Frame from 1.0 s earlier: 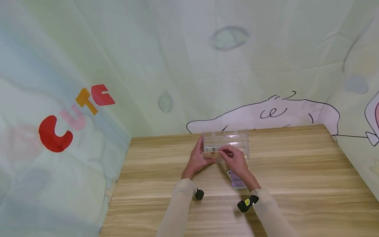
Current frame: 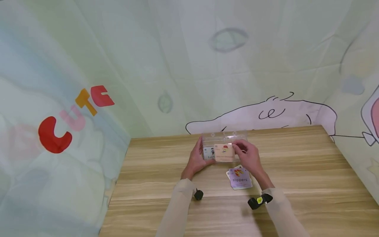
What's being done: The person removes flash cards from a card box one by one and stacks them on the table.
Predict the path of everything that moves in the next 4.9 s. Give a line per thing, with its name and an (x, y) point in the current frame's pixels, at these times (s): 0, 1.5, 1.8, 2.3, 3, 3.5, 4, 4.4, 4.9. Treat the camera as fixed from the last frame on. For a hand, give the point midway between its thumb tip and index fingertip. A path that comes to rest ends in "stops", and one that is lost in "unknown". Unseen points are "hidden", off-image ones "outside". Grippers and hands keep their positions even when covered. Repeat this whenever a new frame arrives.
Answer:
peach flash card: (224, 153) (241, 176) (241, 176) (241, 176) (238, 179) stops
right hand: (225, 145) (240, 165) (240, 166) (240, 166) (241, 164) (228, 156) (215, 152) stops

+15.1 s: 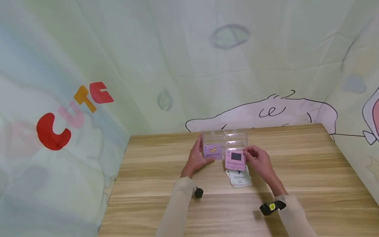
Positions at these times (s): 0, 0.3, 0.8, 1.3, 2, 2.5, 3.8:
pink blackboard flash card: (236, 160) (237, 167) (239, 172) stops
right hand: (236, 151) (238, 156) (238, 161) (238, 163) (237, 163) (239, 159) (215, 144)

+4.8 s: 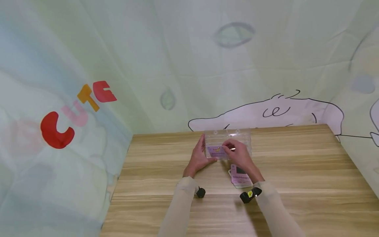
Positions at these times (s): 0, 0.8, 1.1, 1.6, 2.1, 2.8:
purple sandals flash card: (217, 151) (229, 152) (236, 156) (238, 168) (240, 173) (241, 174)
right hand: (215, 146) (229, 143) (236, 147) (238, 156) (239, 161) (240, 164)

